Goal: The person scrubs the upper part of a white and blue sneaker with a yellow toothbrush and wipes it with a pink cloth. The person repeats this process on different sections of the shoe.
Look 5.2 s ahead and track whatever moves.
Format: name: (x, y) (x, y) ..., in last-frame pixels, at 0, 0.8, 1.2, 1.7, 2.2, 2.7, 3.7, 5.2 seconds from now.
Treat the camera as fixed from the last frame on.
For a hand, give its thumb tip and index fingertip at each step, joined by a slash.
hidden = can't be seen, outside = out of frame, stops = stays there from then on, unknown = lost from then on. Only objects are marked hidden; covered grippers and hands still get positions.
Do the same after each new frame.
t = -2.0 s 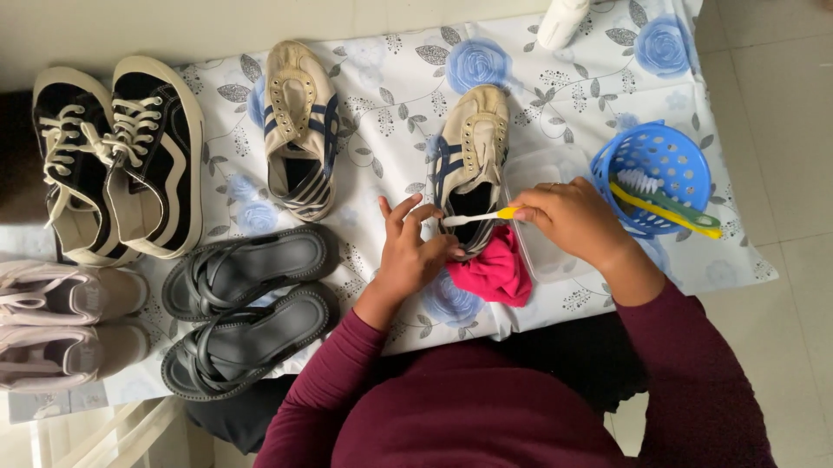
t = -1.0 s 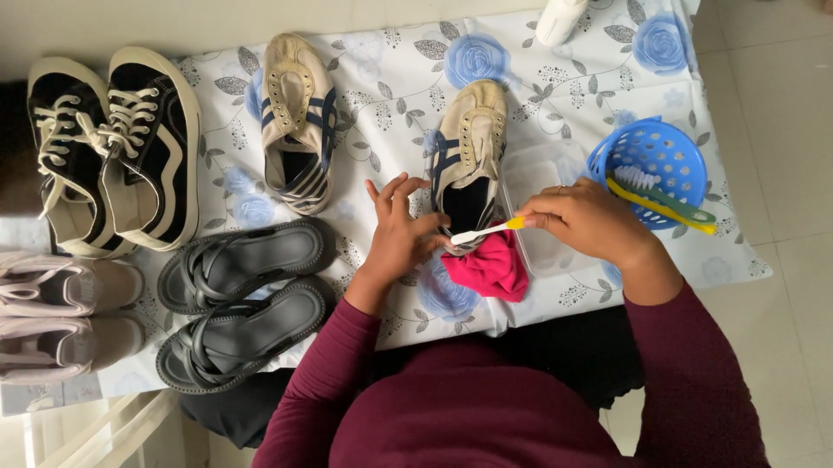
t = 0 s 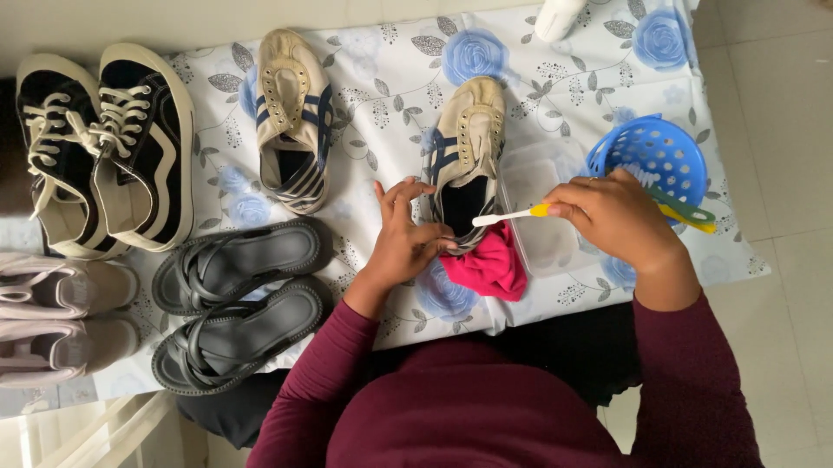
yellow and white toothbrush: (539, 211) (573, 239) (574, 234) (582, 242) stops
pink cloth: (487, 265) (487, 265) (487, 265) (464, 274) (458, 249) (458, 257) (475, 267) (485, 262)
left hand: (461, 244)/(450, 234) (481, 280)/(472, 251) (474, 269)/(462, 260) (444, 266)/(437, 257) (435, 204)/(429, 204) (438, 221)/(448, 220) (468, 235)/(477, 226) (462, 285)/(463, 273)
right hand: (545, 210)/(555, 209) (600, 244)/(585, 231) (596, 238)/(587, 227) (486, 267)/(486, 257) (475, 225)/(473, 210) (472, 240)/(467, 231) (477, 242)/(474, 236) (477, 275)/(469, 271)

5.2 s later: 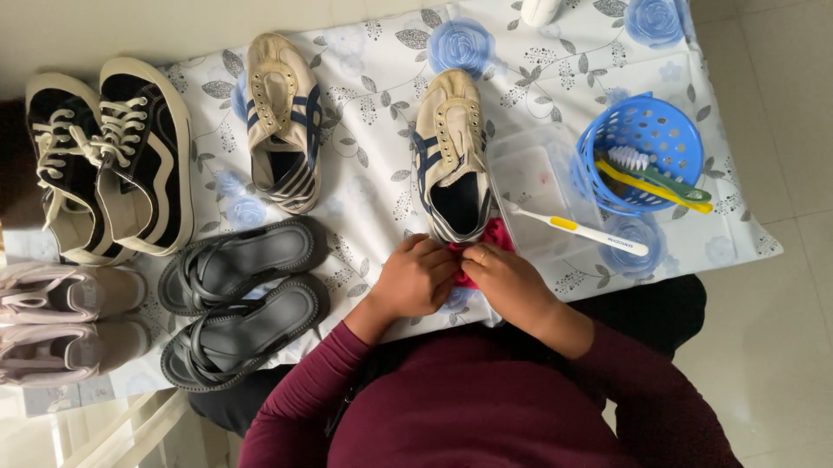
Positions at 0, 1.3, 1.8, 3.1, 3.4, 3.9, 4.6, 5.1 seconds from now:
yellow and white toothbrush: (574, 227) (548, 223) (544, 216) (534, 229) (519, 234) (499, 234) (498, 223) (493, 223)
white and blue sneaker: (452, 155) (452, 155) (452, 155) (445, 129) stops
left hand: (455, 277)/(456, 266) (538, 262)/(512, 218) (538, 264)/(513, 218) (457, 198)/(448, 199) (449, 199)/(445, 207) (441, 200)/(435, 209) (440, 200)/(430, 217) (440, 200)/(432, 216)
right hand: (471, 267)/(463, 264) (567, 238)/(548, 213) (554, 239)/(543, 204) (535, 246)/(529, 207) (523, 249)/(517, 219) (505, 254)/(498, 227) (506, 244)/(500, 217) (500, 244)/(496, 219)

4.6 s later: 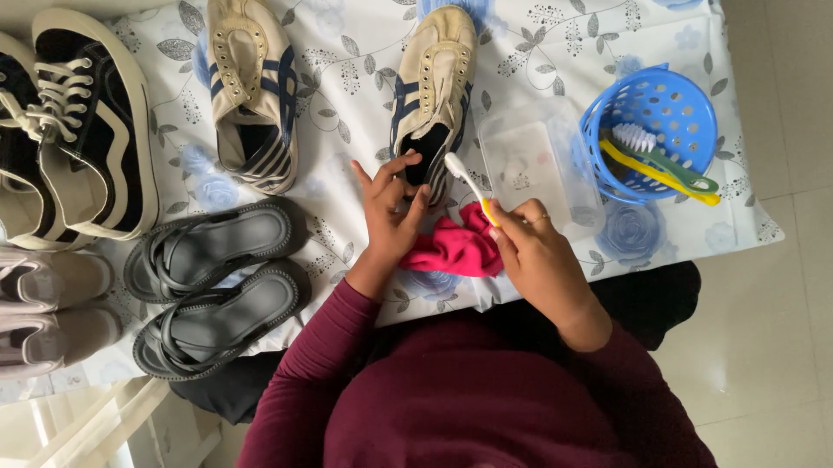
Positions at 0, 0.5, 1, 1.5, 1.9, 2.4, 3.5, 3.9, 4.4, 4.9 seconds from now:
yellow and white toothbrush: (489, 211) (484, 210) (477, 212) (458, 227) (455, 233) (456, 235) (467, 234) (469, 236) (477, 230) (477, 230)
right hand: (497, 234)/(491, 204) (491, 234)/(487, 206) (490, 240)/(478, 211) (459, 256)/(455, 216) (449, 255)/(452, 212) (452, 261)/(451, 219) (467, 256)/(461, 223) (471, 260)/(458, 235) (482, 253)/(467, 227) (488, 254)/(470, 223)

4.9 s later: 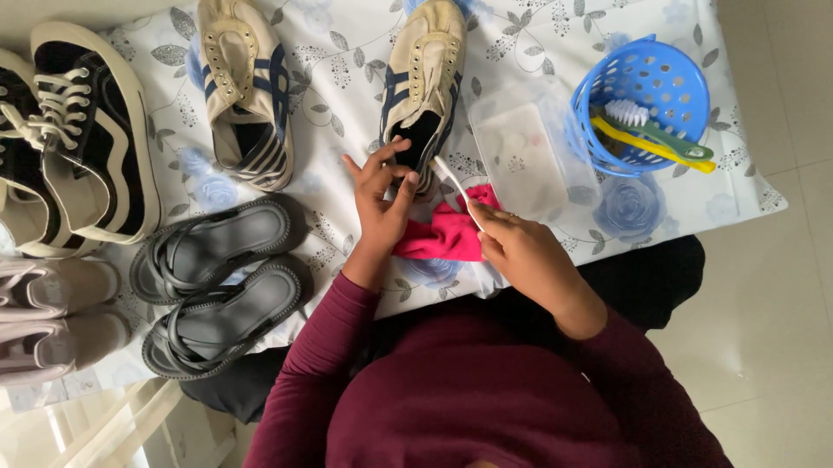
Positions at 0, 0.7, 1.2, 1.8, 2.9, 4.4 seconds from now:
right hand: (484, 237)/(465, 207) (474, 246)/(449, 217) (478, 239)/(458, 212) (474, 248)/(462, 243) (470, 248)/(449, 224) (473, 245)/(451, 229)

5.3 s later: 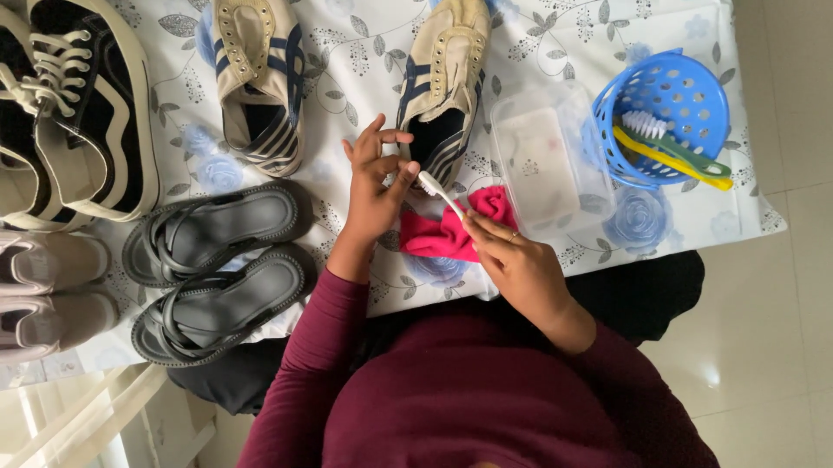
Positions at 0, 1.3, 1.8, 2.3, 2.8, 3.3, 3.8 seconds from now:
yellow and white toothbrush: (467, 221) (461, 222) (473, 211) (489, 214) (544, 201) (543, 195) (547, 187)
pink cloth: (452, 230) (452, 230) (452, 230) (452, 230) (452, 230) (452, 230) (472, 223)
left hand: (418, 162)/(413, 181) (413, 161)/(406, 183) (416, 160)/(408, 183) (426, 170)/(420, 183) (439, 182)/(432, 186) (441, 183)/(435, 195) (433, 177)/(425, 190)
right hand: (480, 243)/(461, 223) (467, 247)/(449, 224) (481, 236)/(465, 212) (489, 235)/(483, 200) (545, 221)/(545, 183) (545, 219)/(541, 185) (431, 245)/(436, 246)

